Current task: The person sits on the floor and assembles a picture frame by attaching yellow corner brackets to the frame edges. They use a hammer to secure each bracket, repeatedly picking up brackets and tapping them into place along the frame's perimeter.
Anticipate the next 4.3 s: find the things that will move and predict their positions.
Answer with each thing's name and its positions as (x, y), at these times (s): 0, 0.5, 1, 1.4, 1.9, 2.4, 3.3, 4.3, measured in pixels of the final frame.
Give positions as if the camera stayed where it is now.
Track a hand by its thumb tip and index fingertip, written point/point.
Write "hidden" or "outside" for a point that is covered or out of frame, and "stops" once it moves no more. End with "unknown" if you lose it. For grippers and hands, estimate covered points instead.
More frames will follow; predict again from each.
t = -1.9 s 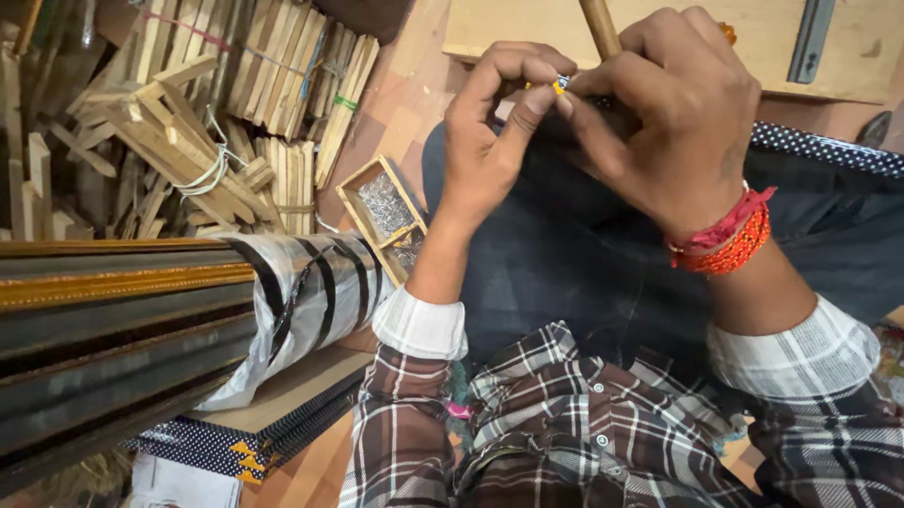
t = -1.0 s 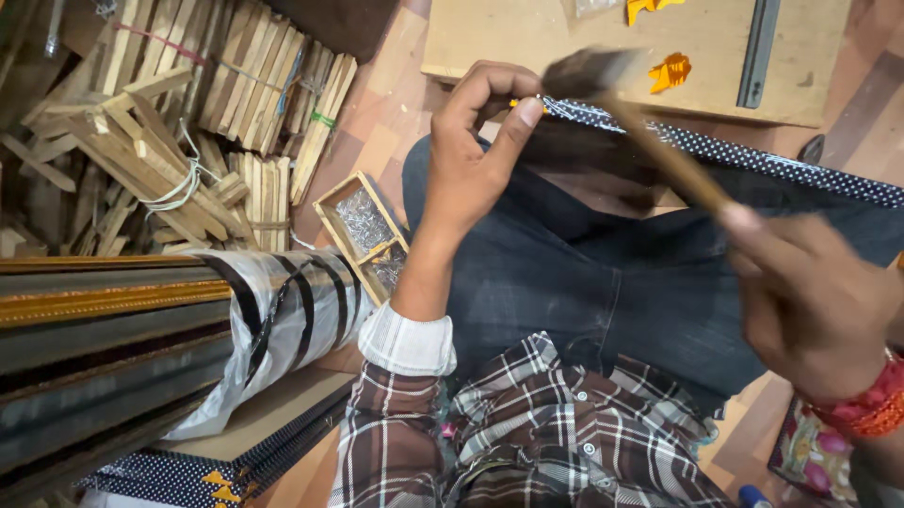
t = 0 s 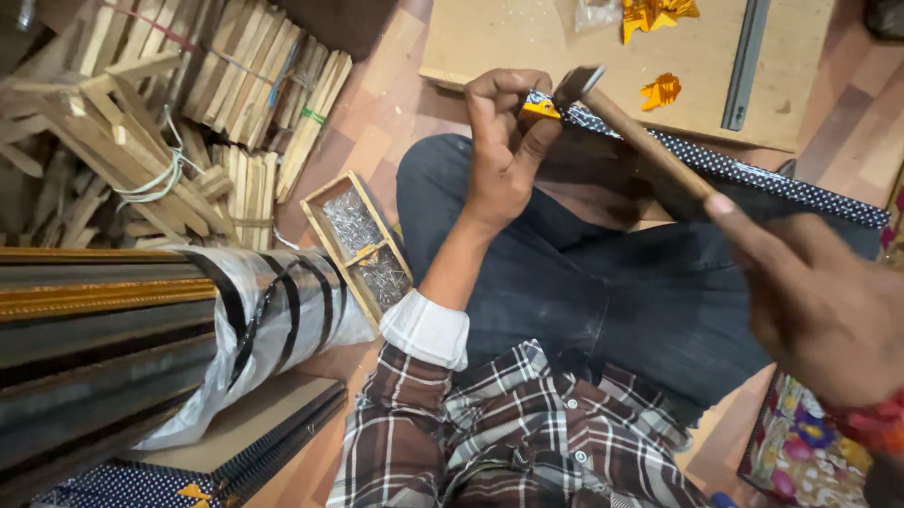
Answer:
wooden-handled hammer: (664, 158) (656, 158) (637, 161) (608, 334) (618, 338) stops
picture frame with dotted navy edge: (692, 181) (695, 178) (694, 177) (534, 140) (496, 129) (519, 112) (519, 112) (530, 109)
small stack of yellow corner brackets: (660, 92) (660, 92) (660, 92) (660, 92) (665, 94) (671, 96) hidden (678, 84)
yellow corner bracket: hidden hidden hidden hidden hidden (728, 61) (705, 91) (701, 116)
left hand: (559, 128)/(523, 82) (552, 128)/(514, 82) (553, 124)/(512, 81) (395, 49)/(356, 12) (586, 172)/(596, 132) (695, 140)/(740, 81) (659, 112)/(703, 66) (654, 121)/(708, 88)
right hand: (745, 268)/(723, 210) (741, 272)/(707, 213) (706, 267)/(690, 215) (635, 344)/(632, 325) (644, 102)/(638, 97) (736, 73)/(758, 51) (715, 107)/(733, 94) (707, 124)/(730, 127)

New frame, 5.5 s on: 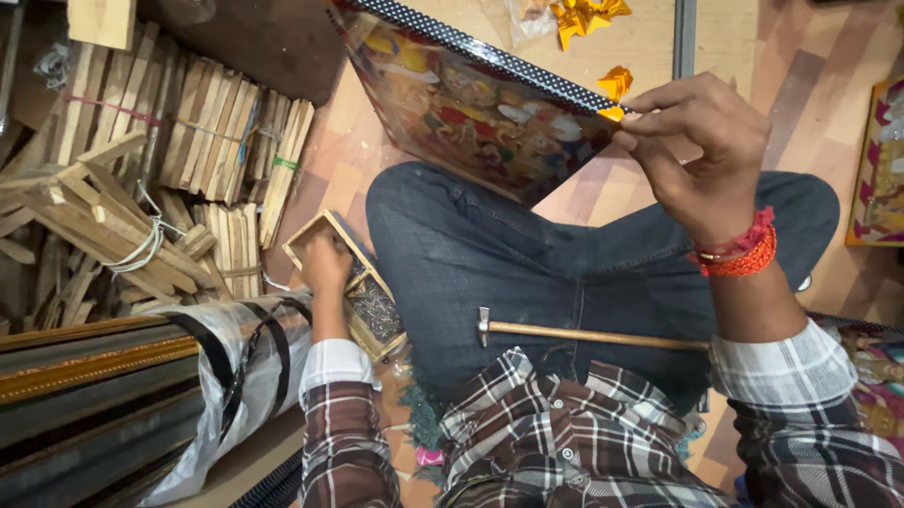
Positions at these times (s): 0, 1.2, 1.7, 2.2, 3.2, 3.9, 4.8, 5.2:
wooden-handled hammer: (596, 337) (596, 337) (594, 345) (714, 189) (714, 175) (751, 173) (815, 139) (551, 89)
picture frame with dotted navy edge: (473, 106) (452, 96) (460, 89) (458, 92) (452, 101) (454, 101) (517, 104) (597, 164)
yellow corner bracket: (612, 113) (604, 128) (614, 134) (614, 134) (602, 126) (608, 124) (562, 56) (422, 117)
left hand: (338, 242)/(337, 234) (592, 132)/(593, 111) (579, 139)/(599, 111) (604, 133)/(597, 120) (594, 139)/(591, 77) (604, 135)/(596, 72) (573, 90)/(544, 61) (419, 117)/(423, 108)
right hand: (628, 127)/(637, 123) (595, 134)/(617, 131) (609, 362)/(572, 325) (759, 275)/(757, 232) (779, 262)/(765, 220) (770, 254)/(760, 203) (752, 261)/(792, 212) (525, 170)/(541, 137)

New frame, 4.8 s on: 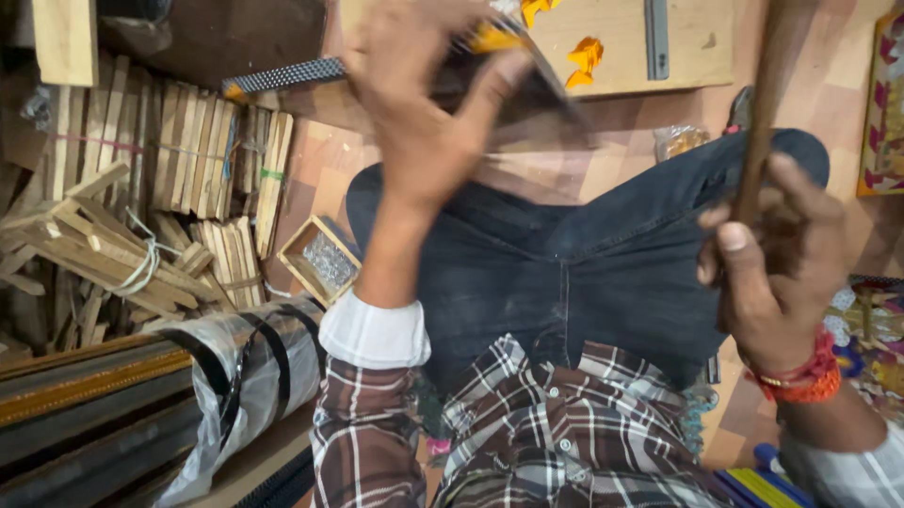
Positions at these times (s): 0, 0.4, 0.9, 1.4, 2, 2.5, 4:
wooden-handled hammer: (768, 92) (484, 74) (389, 74) (393, 73) (397, 74) (402, 74) (464, 148)
picture frame with dotted navy edge: (459, 92) (565, 141) (565, 148) (569, 148) (569, 148) (579, 148) (563, 146)
yellow corner bracket: (494, 38) (391, 113) (392, 115) (391, 117) (392, 117) (403, 120) (393, 118)
left hand: (511, 71)/(477, 46) (387, 114)/(391, 105) (362, 161)/(353, 156) (347, 254)/(336, 244) (323, 211)/(318, 204) (397, 120)/(396, 112) (405, 118)/(381, 89)
right hand: (723, 225)/(758, 171) (486, 156)/(496, 122) (412, 123)/(422, 119) (411, 124)/(424, 121) (415, 124)/(426, 121) (418, 124)/(427, 118) (559, 202)/(516, 161)

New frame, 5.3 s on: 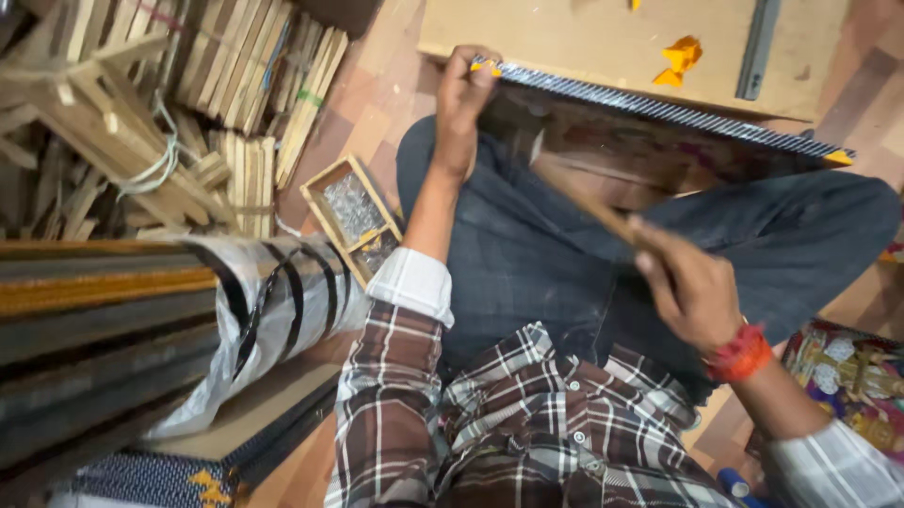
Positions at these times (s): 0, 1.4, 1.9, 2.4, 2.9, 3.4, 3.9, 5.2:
wooden-handled hammer: (607, 217) (640, 316) stops
picture frame with dotted navy edge: (650, 144) hidden hidden outside stops
second picture frame with dotted navy edge: (847, 374) (847, 374) (847, 374) (847, 374) outside outside outside (485, 92)
left hand: (490, 73)/(491, 67) (506, 37)/outside (476, 81)/(472, 64) (473, 84)/(470, 66) (471, 83)/(470, 67) (482, 88)/(475, 65) (703, 127)/(736, 37) (621, 107)/(662, 67)

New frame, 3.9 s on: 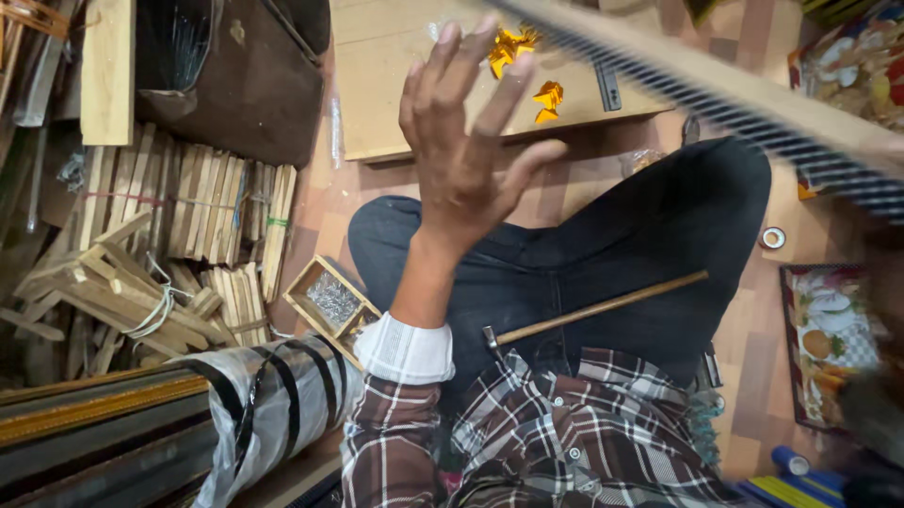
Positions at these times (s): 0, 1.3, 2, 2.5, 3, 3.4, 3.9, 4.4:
second picture frame with dotted navy edge: (734, 99) (395, 172) (395, 172) (389, 173) (392, 174) (397, 172) (408, 174) (402, 168)
yellow corner bracket: hidden (516, 136) (508, 132) (514, 138) (514, 138) (538, 137) (545, 143) (536, 136)
left hand: (534, 144)/(504, 83) (500, 149)/(511, 112) (495, 149)/(504, 109) (492, 157)/(512, 122) (493, 154)/(511, 128) (491, 151)/(499, 110) (316, 268)/(304, 262) (334, 288)/(329, 283)
right hand: (789, 283)/(811, 188) (530, 127)/(524, 117) (515, 134)/(518, 125) (524, 143)/(528, 130) (524, 141)/(526, 129) (548, 141)/(552, 130) stops

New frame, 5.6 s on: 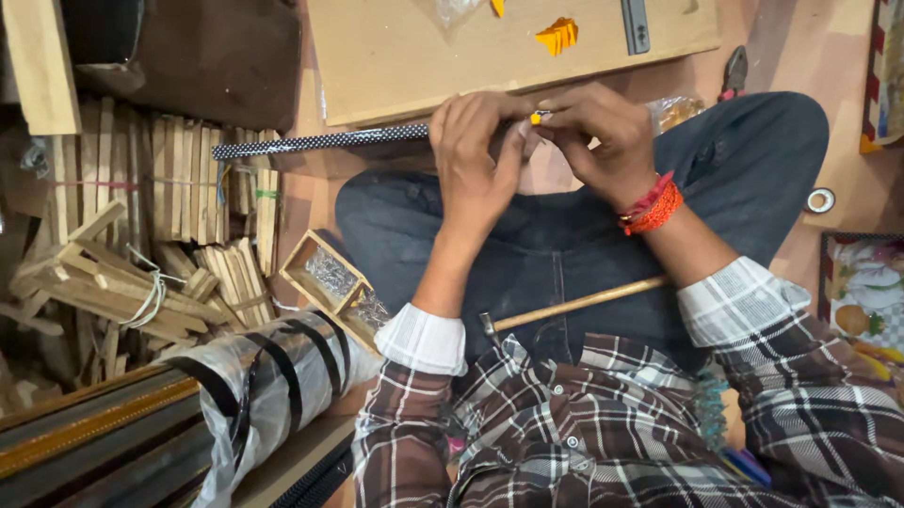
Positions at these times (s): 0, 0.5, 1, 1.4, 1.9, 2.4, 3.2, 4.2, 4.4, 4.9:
wooden-handled hammer: (599, 298) (611, 297) (620, 160) (619, 153) (605, 148) (617, 152) (609, 179) (325, 52) (326, 51) (335, 38)
second picture frame with dotted navy edge: (381, 138) (382, 128) (379, 134) (378, 134) (377, 129) (377, 127) (382, 127) (483, 159) (499, 151) (518, 149)
yellow corner bracket: (535, 117) (542, 113) (538, 118) (540, 117) (531, 112) (532, 109) (529, 109) (313, 161) (352, 157) (360, 149)
left hand: (522, 128)/(524, 112) (529, 120)/(531, 112) (532, 120)/(526, 109) (532, 121)/(522, 104) (527, 125)/(513, 76) (529, 122)/(508, 77) (541, 120)/(518, 97) (310, 172)/(301, 161) (310, 215)/(292, 208) (336, 259)/(324, 249)
right hand: (546, 124)/(549, 116) (610, 315)/(575, 280) (665, 219)/(653, 172) (658, 213)/(643, 169) (657, 214)/(647, 174) (658, 211)/(635, 165) (623, 234)/(622, 188) (371, 167)/(380, 149) (368, 170)/(385, 153) (378, 169)/(393, 145)

